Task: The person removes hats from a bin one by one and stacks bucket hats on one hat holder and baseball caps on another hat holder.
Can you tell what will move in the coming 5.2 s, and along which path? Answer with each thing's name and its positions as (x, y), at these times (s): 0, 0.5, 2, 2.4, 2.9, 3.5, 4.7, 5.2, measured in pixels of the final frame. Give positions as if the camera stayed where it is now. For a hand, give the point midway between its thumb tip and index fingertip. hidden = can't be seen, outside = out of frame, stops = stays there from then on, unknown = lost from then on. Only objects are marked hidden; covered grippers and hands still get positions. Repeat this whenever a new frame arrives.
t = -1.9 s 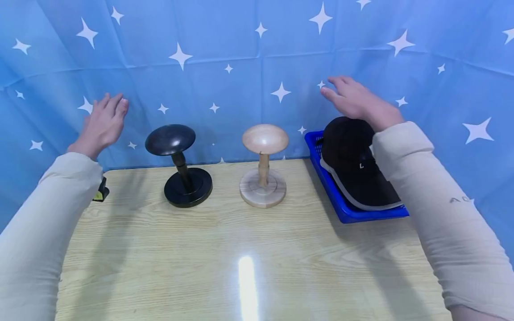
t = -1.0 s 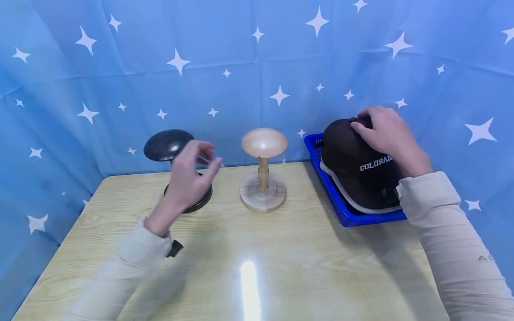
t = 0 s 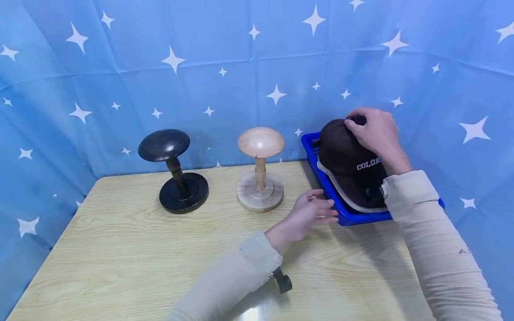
dark brown Colorado baseball cap: (355, 161) (356, 159) (348, 119) (330, 127) (304, 130) (276, 136) (266, 152) (265, 164)
left hand: (336, 197) (341, 197) (330, 167) (318, 165) (291, 164) (260, 165) (251, 174) (249, 183)
right hand: (354, 117) (361, 109) (380, 52) (363, 58) (372, 95) (310, 155) (296, 164) (292, 173)

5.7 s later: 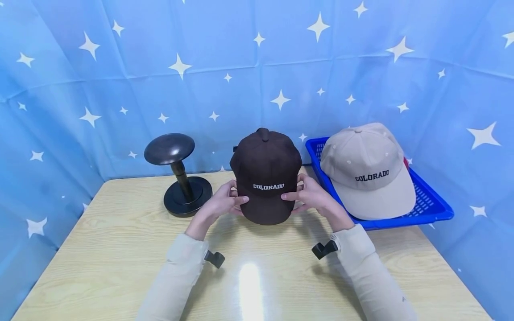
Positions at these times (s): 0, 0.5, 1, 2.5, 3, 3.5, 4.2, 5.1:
beige Colorado baseball cap: (369, 170) (369, 170) (369, 170) (369, 170) (369, 170) (369, 170) (363, 174) (373, 151)
left hand: (253, 195) (254, 196) (255, 200) (249, 173) (291, 189) (337, 202) (348, 204) (337, 187)
right hand: (293, 191) (291, 193) (291, 195) (312, 162) (355, 140) (371, 123) (362, 130) (394, 99)

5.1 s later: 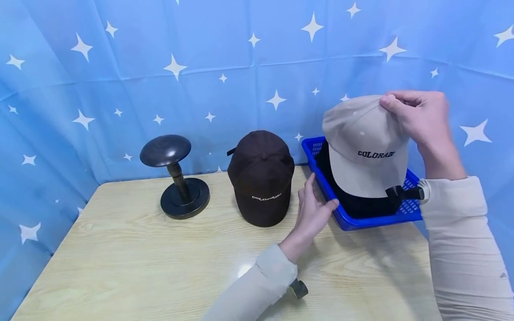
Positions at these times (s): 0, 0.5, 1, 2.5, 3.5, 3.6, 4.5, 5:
beige Colorado baseball cap: (366, 144) (356, 145) (339, 136) (263, 154) (264, 175) (264, 176) (261, 179) (260, 179)
left hand: (333, 185) (335, 168) (313, 163) (248, 175) (253, 192) (253, 194) (251, 203) (250, 205)
right hand: (387, 98) (381, 92) (391, 97) (294, 174) (296, 200) (295, 202) (290, 203) (290, 202)

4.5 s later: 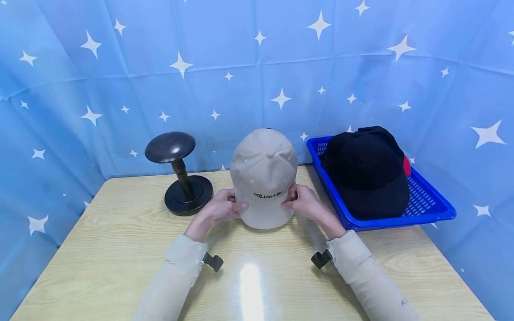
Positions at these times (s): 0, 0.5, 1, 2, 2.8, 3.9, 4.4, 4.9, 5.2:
plain black baseball cap: (366, 171) (366, 171) (366, 171) (366, 171) (366, 171) (365, 163) (372, 145) (360, 166) (357, 172)
left hand: (254, 202) (253, 204) (249, 206) (279, 219) (338, 204) (348, 202) (348, 199) (334, 187) (329, 182)
right hand: (294, 203) (293, 202) (292, 203) (309, 175) (362, 118) (381, 110) (406, 79) (386, 116) (379, 126)

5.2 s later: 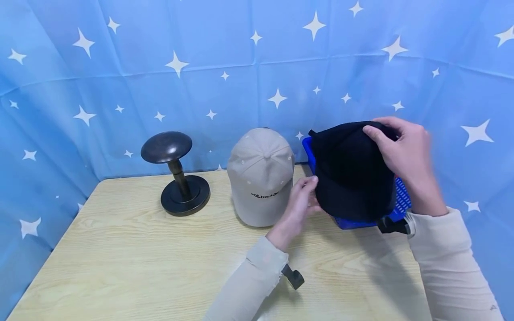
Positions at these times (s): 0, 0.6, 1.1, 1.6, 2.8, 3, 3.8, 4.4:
plain black baseball cap: (353, 170) (353, 191) (351, 189) (346, 159) (262, 140) (263, 142) (264, 152) (263, 159)
left hand: (326, 180) (328, 187) (326, 183) (313, 168) (237, 154) (238, 155) (240, 164) (240, 169)
right hand: (374, 125) (410, 174) (400, 191) (392, 164) (300, 154) (302, 156) (301, 170) (300, 178)

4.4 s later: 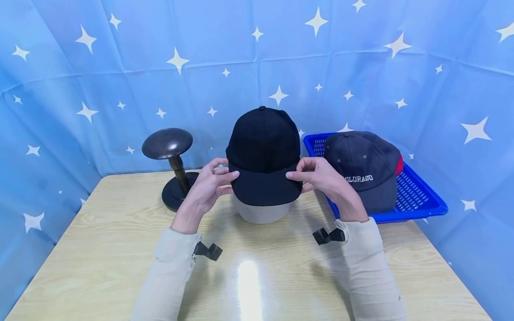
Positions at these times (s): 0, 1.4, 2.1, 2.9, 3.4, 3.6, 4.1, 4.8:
plain black baseball cap: (263, 156) (264, 168) stops
left hand: (241, 166) (246, 185) (247, 191) (242, 192) (247, 210) (261, 218) (305, 212) (337, 195)
right hand: (300, 176) (299, 189) (295, 194) (292, 195) (294, 191) (302, 179) (336, 148) (349, 134)

